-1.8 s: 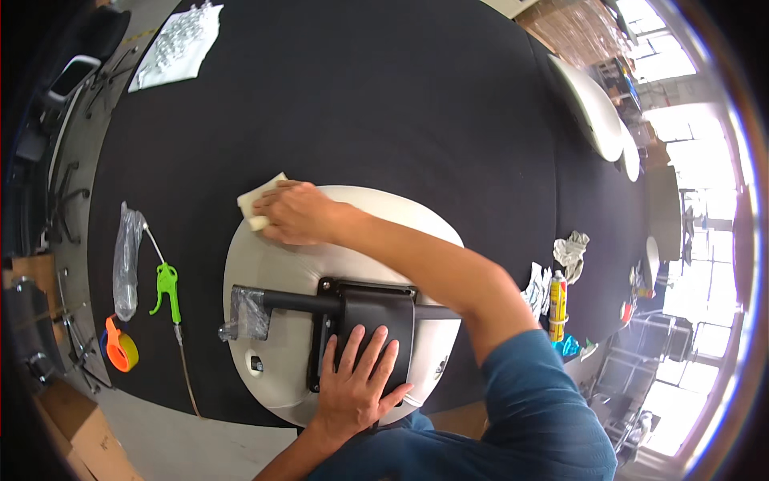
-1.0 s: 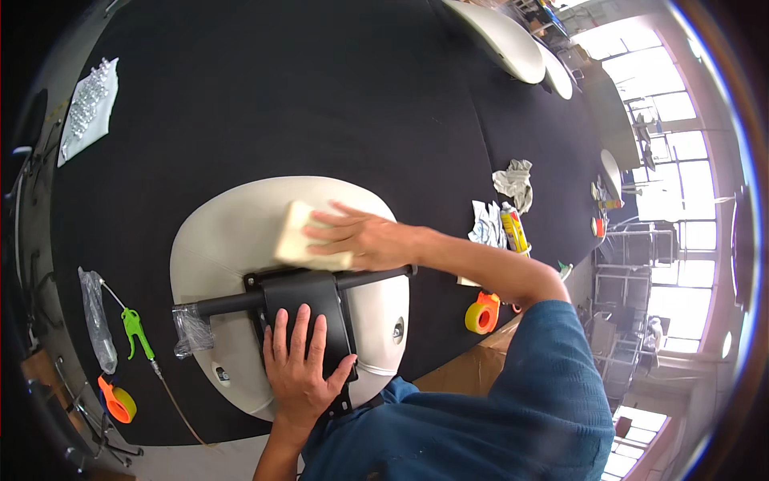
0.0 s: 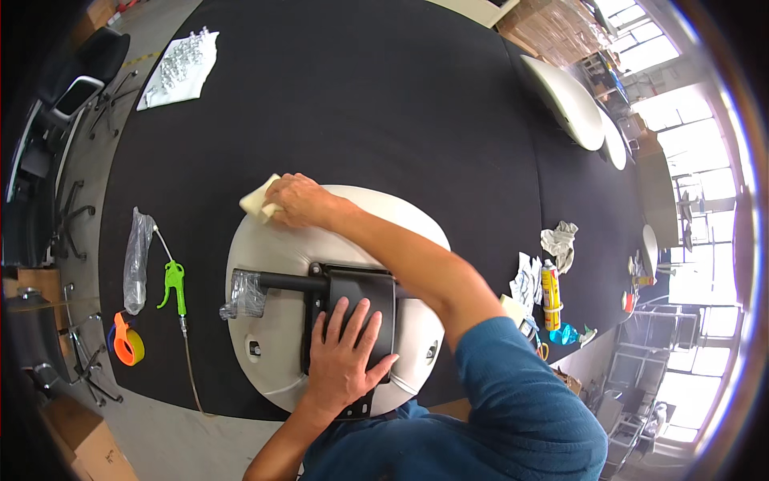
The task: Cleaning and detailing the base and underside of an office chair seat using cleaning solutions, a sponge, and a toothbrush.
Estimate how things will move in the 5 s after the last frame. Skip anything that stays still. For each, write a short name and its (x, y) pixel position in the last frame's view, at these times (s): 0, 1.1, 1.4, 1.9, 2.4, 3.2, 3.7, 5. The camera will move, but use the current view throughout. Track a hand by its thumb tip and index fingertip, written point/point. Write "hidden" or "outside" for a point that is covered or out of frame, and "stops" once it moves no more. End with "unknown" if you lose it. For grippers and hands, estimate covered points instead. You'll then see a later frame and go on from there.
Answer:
pale yellow sponge: (261, 198) (293, 202) (241, 222) (330, 243) (304, 224) (397, 206) (429, 287) (425, 218)
cream office chair seat with black mechanism: (338, 298) (327, 294) (327, 294) (331, 293) (344, 293) (370, 307) (380, 316) (385, 312)
left hand: (392, 359)/(378, 316) (393, 360)/(378, 321) (390, 361)/(376, 321) (388, 360)/(375, 321) (383, 360)/(371, 319) (374, 351)/(364, 310) (369, 342)/(363, 303) (351, 345)/(348, 302)
right hand: (274, 218)/(265, 205) (306, 220)/(294, 210) (259, 248)/(251, 235) (365, 266)/(331, 261) (329, 250)/(299, 235) (407, 236)/(392, 213) (420, 315)/(425, 287) (420, 234)/(415, 215)

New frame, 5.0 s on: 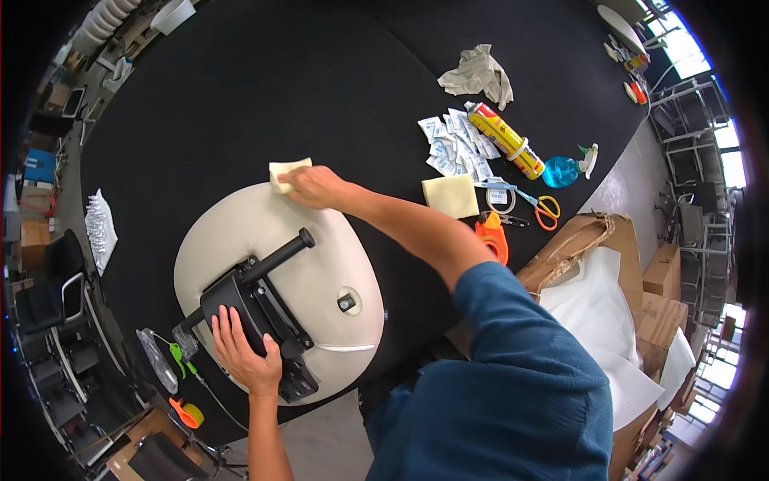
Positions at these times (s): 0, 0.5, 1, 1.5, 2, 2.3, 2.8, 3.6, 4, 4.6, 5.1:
pale yellow sponge: (288, 176) (288, 177) (286, 175) (277, 185) (286, 211) (276, 174) (287, 288) (312, 330) (365, 259) (321, 323) (391, 277)
cream office chair seat with black mechanism: (278, 292) (274, 292) (274, 294) (276, 295) (277, 295) (282, 296) (283, 298) (284, 309) (282, 319) (277, 321) (287, 310)
left hand: (263, 337)/(230, 308) (265, 342)/(233, 313) (264, 339)/(232, 312) (264, 343)/(231, 316) (262, 340)/(230, 313) (262, 337)/(231, 309) (260, 336)/(230, 310) (255, 332)/(228, 308) (260, 319)/(231, 298) (263, 311)/(232, 289) (259, 313)/(233, 289)
right hand: (291, 193)/(282, 180) (288, 198)/(279, 185) (297, 196)/(284, 186) (292, 208)/(273, 191) (308, 236)/(283, 219) (290, 198)/(277, 181) (322, 316)/(293, 300) (340, 359)/(313, 346) (362, 298)/(361, 274) (339, 364)/(321, 347) (418, 286)/(425, 257)

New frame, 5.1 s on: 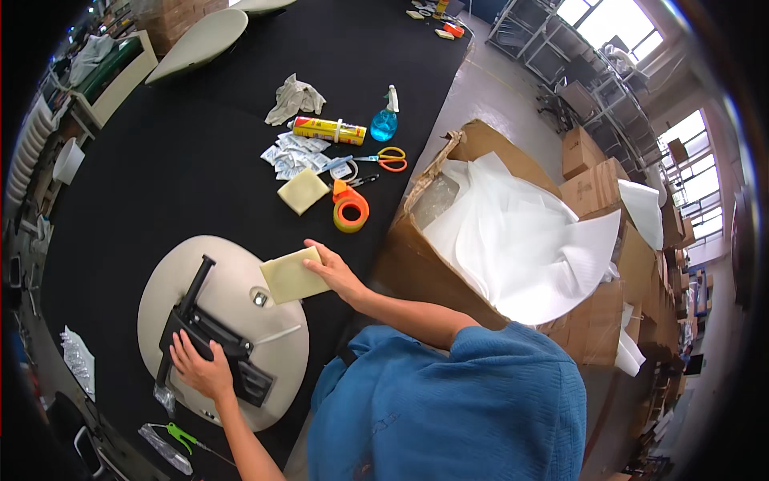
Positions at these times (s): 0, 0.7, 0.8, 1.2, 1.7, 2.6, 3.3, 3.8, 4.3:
pale yellow sponge: (294, 275) (297, 275) (297, 275) (297, 275) (297, 275) (297, 275) (289, 238) (294, 208) (292, 210)
yellow aerosol can: (329, 130) (324, 135) (326, 137) (352, 109) (305, 112) (304, 125) stops
blue spray bottle: (384, 121) (384, 121) (384, 121) (384, 121) (384, 121) (380, 123) (363, 166) (355, 177) (356, 177)
left hand: (208, 346)/(180, 331) (204, 363)/(177, 352) (206, 364)/(178, 351) (204, 364)/(177, 353) (205, 363)/(177, 351) (282, 300)/(264, 276) (288, 245)/(282, 244) (295, 219)/(285, 214) (293, 222)/(281, 217)
right hand: (304, 261)/(304, 242) (310, 142)/(308, 115) (315, 153)/(310, 126) (342, 117)/(350, 97) (303, 126)/(301, 98) (369, 114)/(379, 98) (338, 175)/(334, 170) (325, 186)/(321, 183) (323, 184)/(324, 182)

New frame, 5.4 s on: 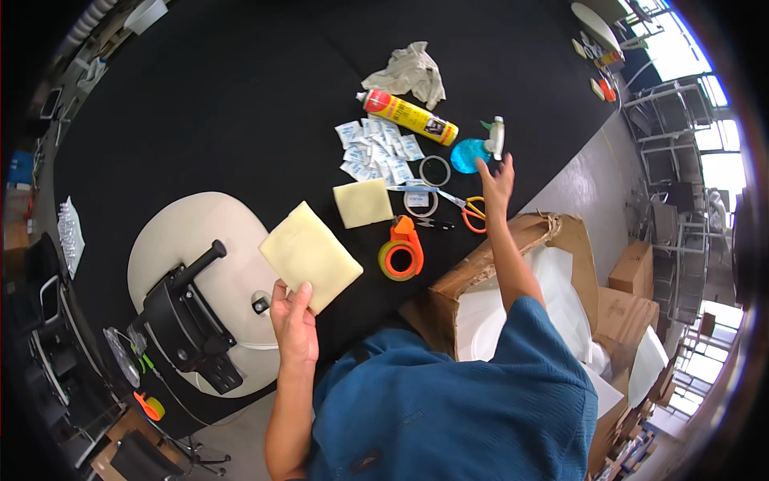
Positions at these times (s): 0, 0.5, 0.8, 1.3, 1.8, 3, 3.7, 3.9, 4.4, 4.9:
pale yellow sponge: (310, 257) (276, 248) (234, 200) (223, 197) (223, 199) (219, 195) (221, 197) (224, 193) (214, 200) (189, 207)
left hand: (307, 285)/(297, 272) (264, 344)/(256, 332) (186, 316)/(160, 290) (191, 321)/(167, 293) (191, 325)/(167, 296) stops
right hand: (481, 160)/(509, 152) (277, 266)/(284, 237) (242, 215)/(234, 189) (241, 215)/(221, 202) (232, 222)/(219, 203) (233, 217)/(215, 196) (237, 211)/(218, 195) (246, 203)/(223, 191) (228, 220)/(211, 204) (197, 224)/(191, 199)

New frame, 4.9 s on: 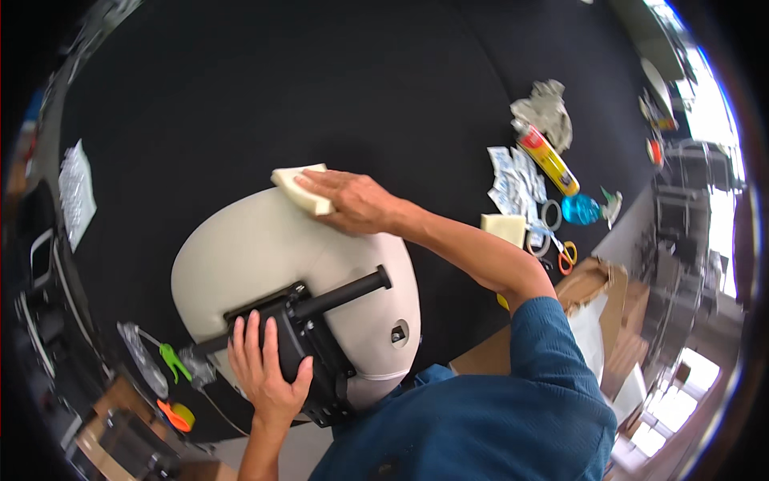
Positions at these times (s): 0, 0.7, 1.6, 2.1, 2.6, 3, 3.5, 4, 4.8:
pale yellow sponge: (303, 189) (263, 272) (232, 298) (254, 187) (289, 174) (365, 265) (343, 276) (404, 309) (304, 234)
cream office chair seat with black mechanism: (297, 303) (270, 316) (266, 317) (265, 320) (278, 321) (299, 325) (314, 327) (309, 333) (293, 334)
left hand: (304, 359)/(268, 321) (323, 359)/(285, 324) (312, 359)/(284, 335) (308, 354)/(281, 331) (297, 354)/(273, 330) (286, 345)/(265, 324) (276, 338)/(259, 318) (278, 339)/(260, 319) (284, 341)/(264, 322)
right hand: (314, 216)/(303, 177) (309, 279)/(265, 289) (263, 319)/(239, 319) (277, 200)/(260, 174) (321, 194)/(289, 174) (381, 293)/(361, 268) (358, 305)/(328, 283) (428, 324)/(401, 321) (342, 236)/(309, 258)

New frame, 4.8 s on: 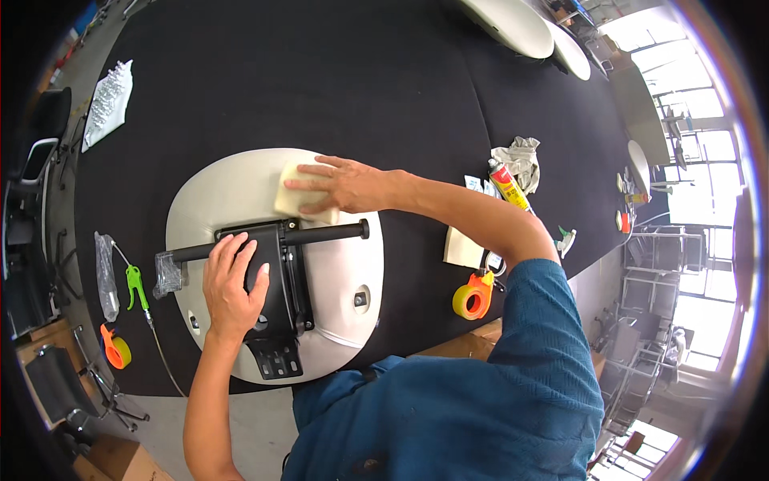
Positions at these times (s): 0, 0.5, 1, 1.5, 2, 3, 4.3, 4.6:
pale yellow sponge: (308, 192) (303, 202) (341, 197) (328, 257) (316, 255) (375, 339) (468, 208) (468, 208)
yellow aerosol can: (509, 189) (509, 189) (509, 189) (509, 189) (509, 189) (509, 189) (502, 175) (495, 233)
cream office chair seat with black mechanism: (274, 265) (281, 256) (285, 257) (290, 270) (291, 285) (293, 283) (292, 267) (350, 280)
left hand: (263, 270)/(253, 245) (259, 276)/(252, 249) (257, 275)/(249, 249) (255, 262)/(248, 238) (260, 252)/(252, 230) (252, 240)/(244, 220) (250, 269)/(224, 235) (400, 298)/(374, 242)
right hand: (336, 204)/(305, 212) (333, 215)/(304, 233) (349, 235)/(332, 203) (335, 287)/(311, 257) (320, 272)/(302, 247) (367, 351)/(364, 327) (492, 194)/(506, 173) (479, 262)/(476, 223)

